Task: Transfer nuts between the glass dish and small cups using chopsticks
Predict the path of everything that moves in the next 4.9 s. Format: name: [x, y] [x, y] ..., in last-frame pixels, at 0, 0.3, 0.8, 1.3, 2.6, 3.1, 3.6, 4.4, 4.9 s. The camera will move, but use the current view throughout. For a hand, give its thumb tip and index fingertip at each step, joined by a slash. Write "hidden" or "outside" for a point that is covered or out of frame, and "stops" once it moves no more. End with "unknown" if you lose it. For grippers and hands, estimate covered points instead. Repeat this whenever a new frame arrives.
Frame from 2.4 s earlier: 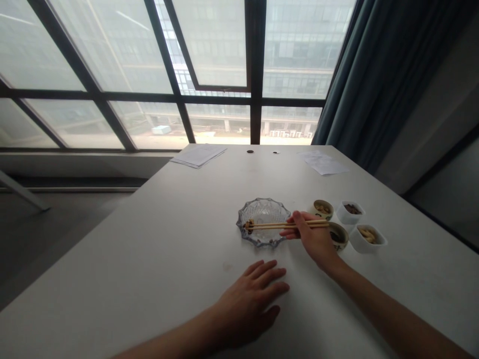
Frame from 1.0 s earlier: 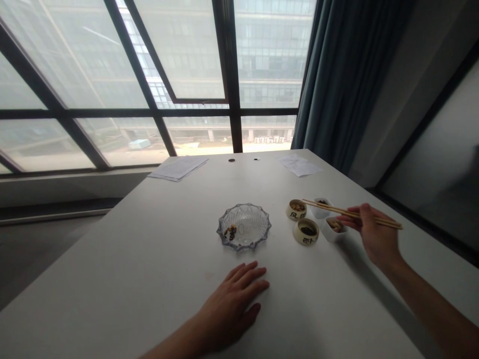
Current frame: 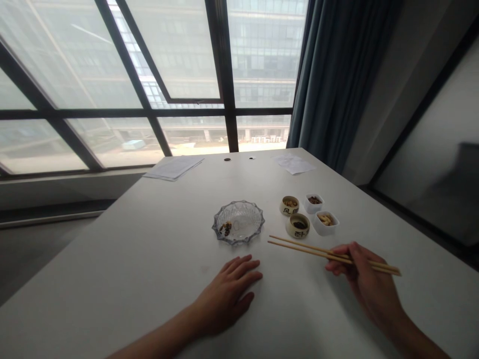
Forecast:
wooden chopsticks: [333, 256] [331, 259] [295, 235] [248, 232] [292, 209] hidden hidden [256, 226] [267, 221]
small reddish-brown nut: hidden hidden hidden [218, 229] [242, 208] hidden hidden hidden hidden
small tan nut: hidden hidden hidden hidden hidden hidden hidden [223, 226] [227, 216]
left hand: [248, 294]/[264, 278] [249, 295]/[264, 278] [251, 298]/[264, 281] [255, 303]/[265, 281] [254, 303]/[264, 281] [247, 297]/[264, 279] [247, 296]/[265, 279] [255, 304]/[265, 281] [255, 303]/[264, 281]
right hand: [348, 245]/[334, 252] [346, 247]/[331, 254] [300, 226]/[291, 231] [245, 230]/[244, 241] [300, 194]/[290, 204] unknown

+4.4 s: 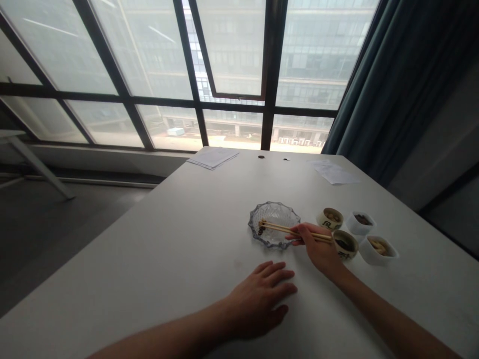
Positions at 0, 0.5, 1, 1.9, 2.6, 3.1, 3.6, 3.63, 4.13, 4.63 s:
wooden chopsticks: [297, 232] [313, 230] [408, 228] [329, 231] [302, 225] [423, 233] outside outside outside outside
small tan nut: [261, 223] [269, 214] [338, 198] hidden hidden hidden hidden hidden hidden hidden
pale yellow nut: hidden [265, 221] [265, 221] [265, 221] [265, 218] [348, 200] [390, 239] [390, 240] hidden hidden
left hand: [288, 314]/[300, 293] [287, 314]/[299, 293] [280, 310]/[299, 293] [284, 311]/[299, 293] [290, 315]/[300, 294] [284, 311]/[300, 293] [279, 302]/[297, 290] [278, 301]/[297, 289] [279, 298]/[296, 288] [279, 297]/[296, 288]
right hand: [298, 224]/[292, 231] [318, 222]/[308, 227] [426, 218]/[401, 223] [338, 219]/[324, 226] [305, 213]/[299, 221] [436, 219]/[405, 223] outside outside outside outside

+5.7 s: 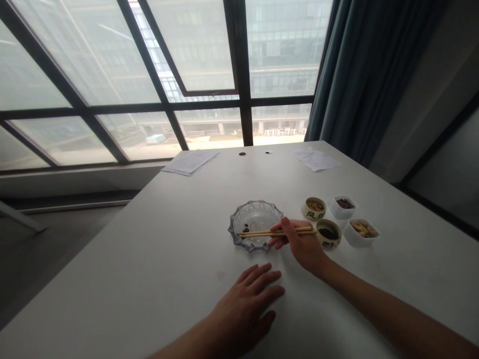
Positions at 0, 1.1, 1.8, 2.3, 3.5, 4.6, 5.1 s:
wooden chopsticks: [277, 232] [282, 234] [287, 231] [287, 231] [420, 273] [279, 230] [280, 234]
small dark seed: hidden hidden [243, 230] [245, 230] [332, 231] hidden hidden
left hand: [266, 316]/[287, 295] [273, 322]/[287, 296] [276, 322]/[287, 296] [275, 322]/[287, 296] [267, 305]/[286, 290] [276, 321]/[287, 296] [276, 322]/[287, 296]
right hand: [281, 219]/[271, 231] [280, 223]/[275, 233] [288, 218]/[283, 229] [286, 221]/[283, 229] [436, 262]/[410, 262] [276, 219]/[274, 231] [277, 227]/[277, 237]

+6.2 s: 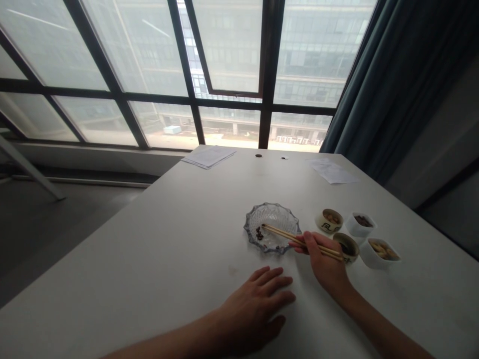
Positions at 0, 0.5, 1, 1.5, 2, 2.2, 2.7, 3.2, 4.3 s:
wooden chopsticks: [303, 241] [306, 244] [302, 247] [303, 245] [325, 242] [311, 246] [301, 244] [303, 246] [295, 227]
right hand: [303, 234]/[296, 241] [305, 235]/[298, 240] [304, 239]/[296, 245] [308, 233]/[299, 243] [333, 232]/[320, 238] [315, 236]/[307, 242] [305, 230]/[296, 243] [304, 236]/[296, 244] [311, 208]/[301, 225]

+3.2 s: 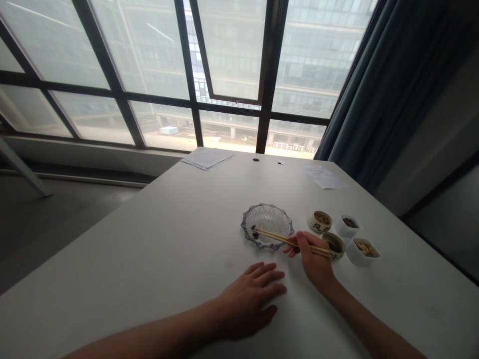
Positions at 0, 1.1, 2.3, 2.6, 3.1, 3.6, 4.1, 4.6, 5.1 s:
wooden chopsticks: [296, 242] [289, 225] [288, 224] [288, 222] [310, 222] [429, 279] [438, 300] [420, 294] [429, 295]
small dark seed: hidden hidden [251, 227] [251, 227] [262, 219] [336, 240] [337, 245] hidden hidden
left hand: [275, 314]/[289, 294] [276, 316]/[289, 294] [277, 317]/[289, 294] [279, 318]/[289, 295] [277, 319]/[289, 295] [268, 309]/[289, 293] [266, 304]/[287, 292] [267, 303]/[286, 291] [269, 301]/[284, 289]
right hand: [296, 232]/[289, 241] [304, 208]/[294, 224] [289, 212]/[286, 224] [296, 204]/[290, 221] [324, 205]/[311, 219] [445, 261]/[421, 270] [456, 287]/[428, 290] [451, 284]/[426, 292] [469, 289]/[436, 296]

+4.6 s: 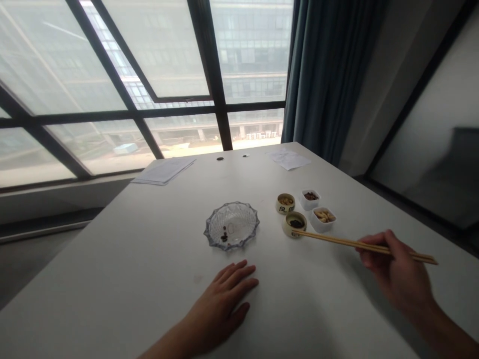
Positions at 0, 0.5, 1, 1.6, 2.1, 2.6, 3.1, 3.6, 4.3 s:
wooden chopsticks: [364, 246] [368, 246] [353, 243] [259, 233] [259, 233] [258, 234] [259, 232] [258, 232] hidden
left hand: [243, 305]/[260, 285] [245, 301]/[258, 284] [245, 303]/[260, 286] [247, 312]/[261, 289] [250, 313]/[261, 289] [249, 313]/[261, 289] [246, 313]/[261, 288] [250, 313]/[261, 289] [243, 308]/[262, 287]
right hand: [382, 231]/[368, 244] [392, 231]/[373, 245] [375, 227]/[357, 241] [259, 222]/[258, 232] [257, 225]/[258, 232] [258, 221]/[259, 232] [259, 220]/[258, 230] [263, 215]/[261, 233] unknown

